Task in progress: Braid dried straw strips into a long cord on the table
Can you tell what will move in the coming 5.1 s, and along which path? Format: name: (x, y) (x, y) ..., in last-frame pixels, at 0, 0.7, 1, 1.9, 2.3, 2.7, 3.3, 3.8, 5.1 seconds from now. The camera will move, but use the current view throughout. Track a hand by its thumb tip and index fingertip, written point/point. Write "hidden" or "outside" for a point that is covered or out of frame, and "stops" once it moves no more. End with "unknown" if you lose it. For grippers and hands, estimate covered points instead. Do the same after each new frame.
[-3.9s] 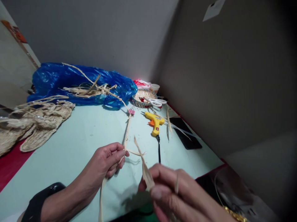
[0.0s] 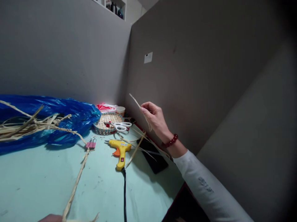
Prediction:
braided straw cord: hidden (70, 181) (72, 181) (76, 180) (77, 180) (77, 179) (73, 183) (76, 180) (74, 182)
dried straw strip: (143, 112) outside (77, 218) (139, 175) (133, 184) (133, 202) (79, 213) (83, 215) outside
right hand: (141, 107)/(140, 110) (78, 218)/outside (91, 212)/outside (109, 220)/outside outside outside (72, 220)/outside outside (83, 221)/outside

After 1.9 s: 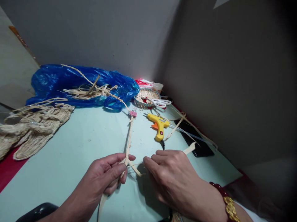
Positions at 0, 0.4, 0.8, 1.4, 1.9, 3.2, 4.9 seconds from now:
dried straw strip: (187, 150) (180, 156) (181, 170) (134, 158) (141, 161) (187, 198) hidden
left hand: (130, 161)/(134, 158) (131, 161)/(135, 157) (131, 161)/(134, 158) (126, 160)/(123, 178) (128, 161)/(130, 166) (129, 159)/(127, 173) unknown
right hand: (156, 174)/(153, 177) (146, 183)/(148, 187) (143, 178)/(141, 182) (130, 161)/(134, 174) (146, 168)/(141, 177) (137, 165)/(137, 172) (131, 111)/(131, 109)

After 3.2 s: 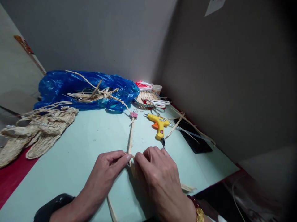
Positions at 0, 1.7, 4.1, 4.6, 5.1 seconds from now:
braided straw cord: (131, 134) hidden (118, 72) (136, 106) (136, 106)
right hand: (140, 160)/(139, 167) (132, 112)/(132, 110) (132, 110)/(130, 110) (134, 114)/(135, 113) (133, 113)/(134, 113)

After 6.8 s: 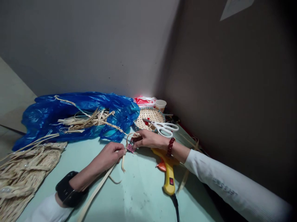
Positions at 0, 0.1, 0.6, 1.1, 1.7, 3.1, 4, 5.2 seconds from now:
braided straw cord: (135, 134) (135, 137) (136, 141) (134, 138) (137, 143) (131, 136) (134, 143) (130, 139)
left hand: (126, 151)/(121, 158) (126, 153)/(120, 160) (124, 149)/(120, 155) (124, 150)/(119, 155) (125, 149)/(118, 155) (129, 156)/(122, 164) (131, 160)/(128, 169) (123, 154)/(118, 165)
right hand: (133, 148)/(133, 146) (134, 148)/(133, 146) (131, 147)/(133, 144) (132, 147)/(134, 144) (133, 146)/(134, 145) (135, 147)/(132, 137) (131, 168)/(128, 171) (135, 150)/(133, 149)

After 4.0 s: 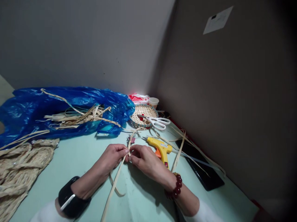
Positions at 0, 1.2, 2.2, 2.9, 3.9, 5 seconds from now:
left hand: (131, 150)/(128, 158) (124, 144)/(120, 155) (121, 142)/(116, 153) (124, 146)/(125, 155) (125, 146)/(124, 155) (127, 149)/(122, 160)
right hand: (131, 156)/(129, 160) (134, 141)/(132, 140) (132, 140)/(132, 139) (134, 141)/(131, 142) (129, 139)/(126, 143) (133, 142)/(130, 146)

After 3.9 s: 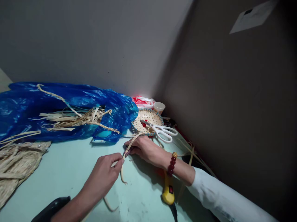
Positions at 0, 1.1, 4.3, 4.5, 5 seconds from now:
dried straw strip: (191, 158) (191, 158) (221, 178) (208, 149) (219, 144)
left hand: (124, 158)/(121, 170) (125, 163)/(118, 177) (127, 160)/(125, 167) (129, 161)/(125, 169) (132, 163)/(127, 171)
right hand: (129, 151)/(125, 155) (133, 154)/(129, 159) (203, 152)/(199, 155) (205, 151)/(198, 145) (207, 135)/(199, 142)

